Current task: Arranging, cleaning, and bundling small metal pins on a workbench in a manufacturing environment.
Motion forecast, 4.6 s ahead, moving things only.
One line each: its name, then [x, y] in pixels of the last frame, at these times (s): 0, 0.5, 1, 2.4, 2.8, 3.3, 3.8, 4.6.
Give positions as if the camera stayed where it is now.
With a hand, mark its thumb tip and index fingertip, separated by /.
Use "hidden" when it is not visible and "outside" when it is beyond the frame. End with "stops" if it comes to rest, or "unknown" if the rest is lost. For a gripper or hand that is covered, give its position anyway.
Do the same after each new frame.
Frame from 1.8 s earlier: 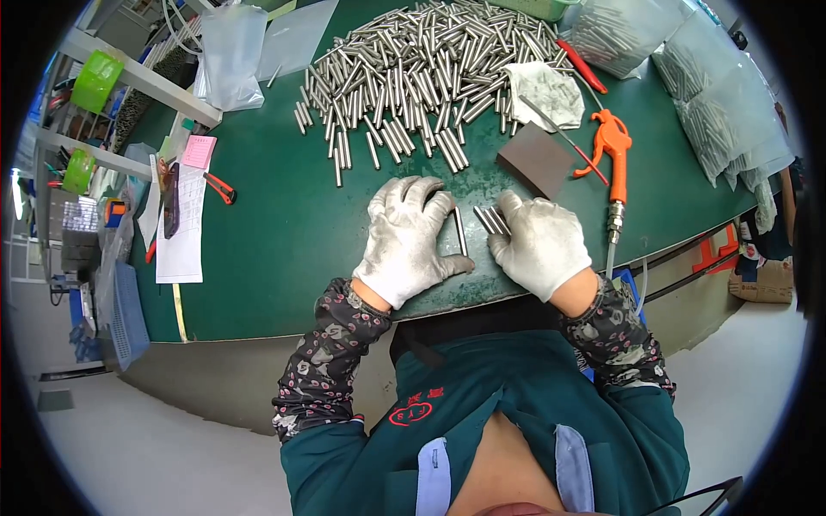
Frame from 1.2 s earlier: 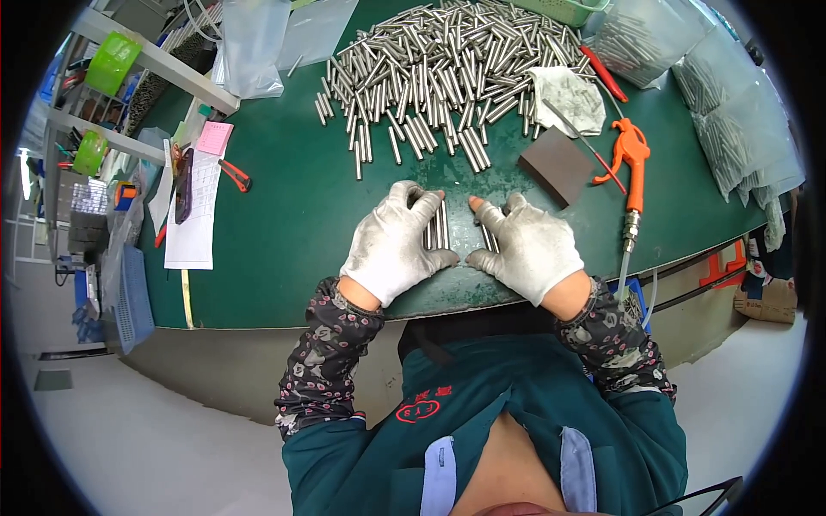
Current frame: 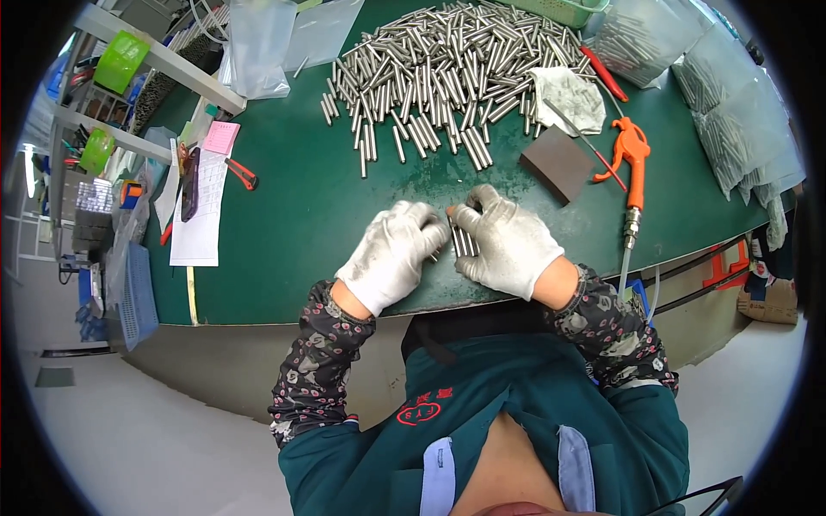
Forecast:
row of steel pins: [454, 239] [448, 247] [459, 249] [479, 252] stops
left hand: [413, 248]/[440, 236] [457, 277]/[440, 217] [467, 278]/[470, 221] [453, 293]/[461, 224] [447, 244]/[422, 180] [432, 147]/[374, 111] [412, 150]/[367, 112] [408, 269]/[428, 255]
right hand: [470, 252]/[460, 216] [477, 196]/[486, 166] [518, 206]/[516, 200] [519, 287]/[515, 221] [518, 286]/[515, 223] [516, 281]/[514, 224] [513, 275]/[513, 223] [518, 272]/[516, 219]

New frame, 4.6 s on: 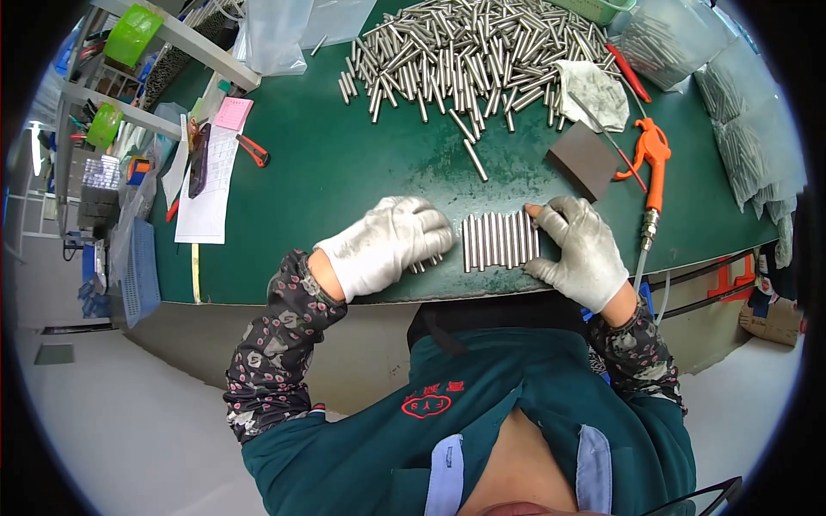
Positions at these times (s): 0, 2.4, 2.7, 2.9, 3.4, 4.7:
row of steel pins: [499, 240] [491, 242] [492, 241] [493, 242] [478, 243] [492, 249]
left hand: [423, 252]/[444, 239] [417, 280]/[410, 222] [351, 258]/[355, 204] [369, 263]/[378, 252] [443, 285]/[435, 201] [454, 166]/[460, 134]
right hand: [535, 263]/[536, 209] [536, 263]/[536, 211] [537, 264]/[537, 212] [539, 265]/[538, 212] [517, 282]/[519, 203] [530, 276]/[536, 212]

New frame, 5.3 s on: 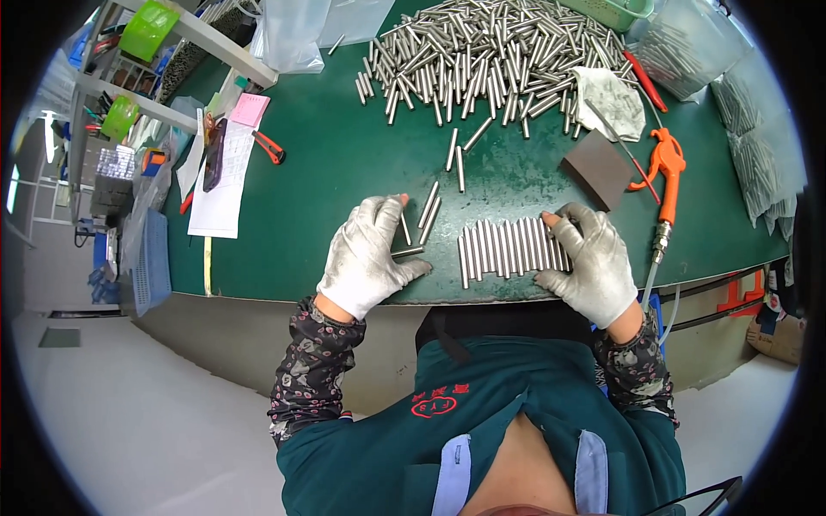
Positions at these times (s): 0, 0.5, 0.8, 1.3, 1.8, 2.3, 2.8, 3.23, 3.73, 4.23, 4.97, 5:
left hand: [413, 260]/[406, 201] [386, 254]/[395, 232] [379, 231]/[394, 216] [379, 215]/[395, 205] [413, 249]/[405, 194] [415, 245]/[398, 191] [405, 244]/[398, 199] [404, 275]/[403, 224] [431, 280]/[428, 219] [458, 288]/[459, 226] [453, 167]/[435, 146] [449, 165]/[435, 150]
right hand: [545, 277]/[552, 221] [547, 276]/[553, 218] [546, 278]/[554, 219] [548, 279]/[554, 220] [486, 238]/[471, 196] [449, 225]/[435, 205] [444, 228]/[427, 216] [426, 234]/[419, 229] [550, 200]/[548, 190] [565, 267]/[577, 208] [567, 261]/[576, 214] [569, 255]/[577, 209]

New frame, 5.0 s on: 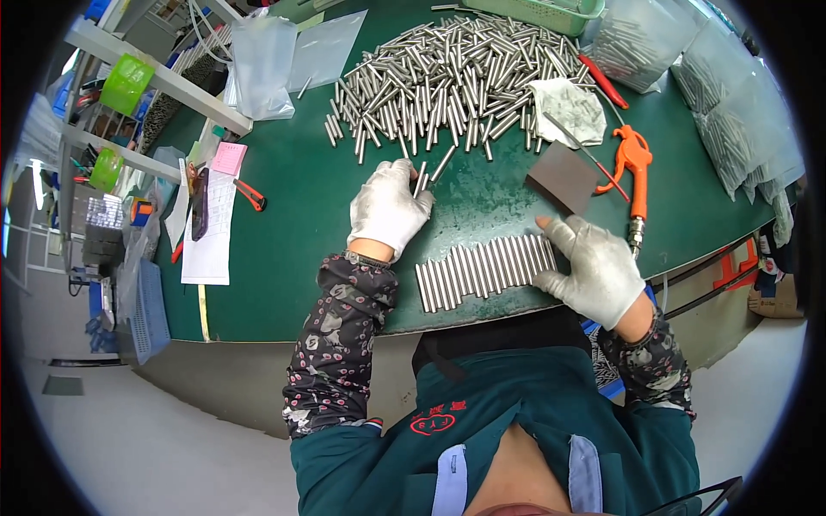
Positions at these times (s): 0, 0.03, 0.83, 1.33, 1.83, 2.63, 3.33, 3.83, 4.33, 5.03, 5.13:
brown sanding block: [563, 178] [563, 178] [563, 178] [563, 178] [563, 178] [549, 172] [652, 126] [656, 135] stops
stained white cloth: [568, 112] [568, 112] [568, 112] [568, 112] [568, 112] [568, 112] [568, 112] [601, 88] stops
thin metal file with red handle: [587, 155] [587, 155] [587, 155] [587, 155] [587, 155] [587, 155] [587, 155] [610, 99] [614, 114] stops
left hand: [425, 197]/[406, 179] [421, 195]/[405, 183] [388, 274]/[391, 262] [372, 276]/[363, 243] [416, 307]/[401, 242] [436, 317]/[443, 251] [439, 317]/[446, 249] [427, 279]/[400, 226] [422, 270]/[397, 228] stops
right hand: [544, 273]/[547, 226] [544, 267]/[546, 223] [566, 232]/[559, 221] [585, 263]/[582, 250] [562, 286]/[562, 219] [547, 225]/[561, 162] [647, 143]/[662, 126] [587, 128]/[583, 121] [551, 142]/[555, 126] [555, 169]/[560, 168] [558, 175]/[568, 177]

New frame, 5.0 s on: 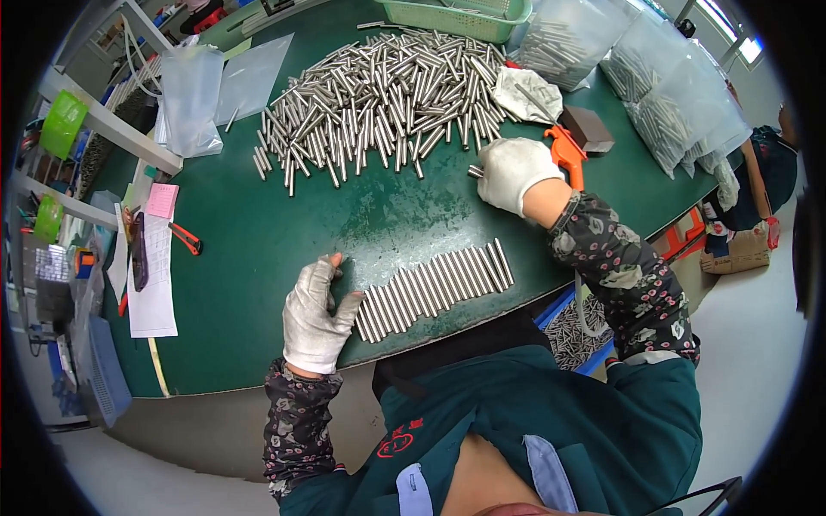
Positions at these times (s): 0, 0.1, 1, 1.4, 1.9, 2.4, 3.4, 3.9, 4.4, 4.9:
orange air blow gun: [567, 154] [567, 154] [567, 154] [567, 154] [567, 154] [578, 157] [614, 337] [605, 344] [599, 344] [579, 356]
row of steel pins: [432, 288] [432, 288] [438, 285] [450, 280] [451, 282] [438, 284] [460, 280] [471, 278] [469, 281] [467, 284]
left hand: [363, 294]/[335, 255] [363, 294]/[335, 254] [359, 293]/[333, 254] [432, 331]/[442, 250] [447, 326]/[447, 249] [386, 312]/[350, 245] [526, 303]/[558, 260] [465, 338]/[499, 249] unknown
right hand: [488, 177]/[493, 175] [491, 182]/[502, 183] [534, 266]/[521, 251] [509, 292]/[480, 237] [505, 281]/[491, 207] [582, 204]/[590, 172] [579, 376]/[541, 352] [588, 373]/[581, 357] [580, 371]/[577, 357] [569, 379]/[567, 363]

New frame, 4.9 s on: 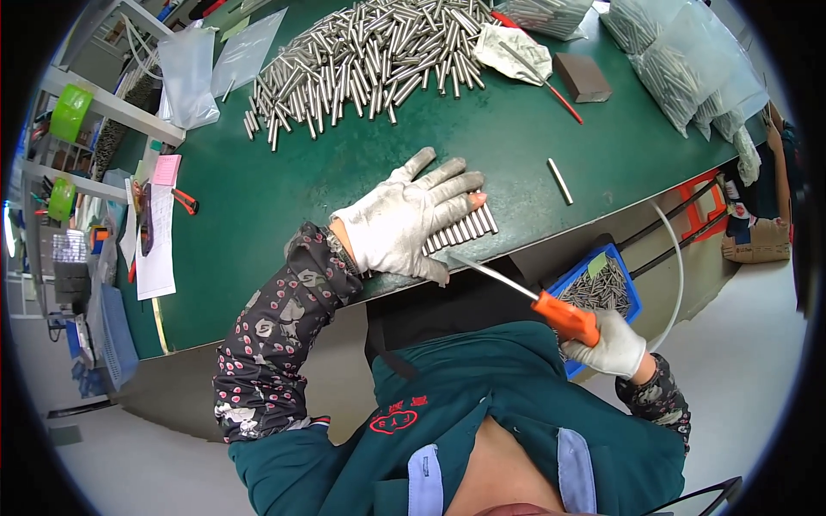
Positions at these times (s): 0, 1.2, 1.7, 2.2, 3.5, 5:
orange air blow gun: [568, 320] [529, 318] [519, 320] [499, 332] [571, 307] [652, 238]
row of steel pins: [441, 232] [415, 231] [409, 232] [403, 233] [428, 223] [450, 224]
left hand: [445, 286]/[481, 195] [384, 312]/[401, 211] unknown
right hand: [566, 351]/[564, 333] [535, 349]/[533, 327] [528, 348]/[529, 330] [514, 353]/[518, 337] [564, 341]/[557, 321] [637, 284]/[621, 268]

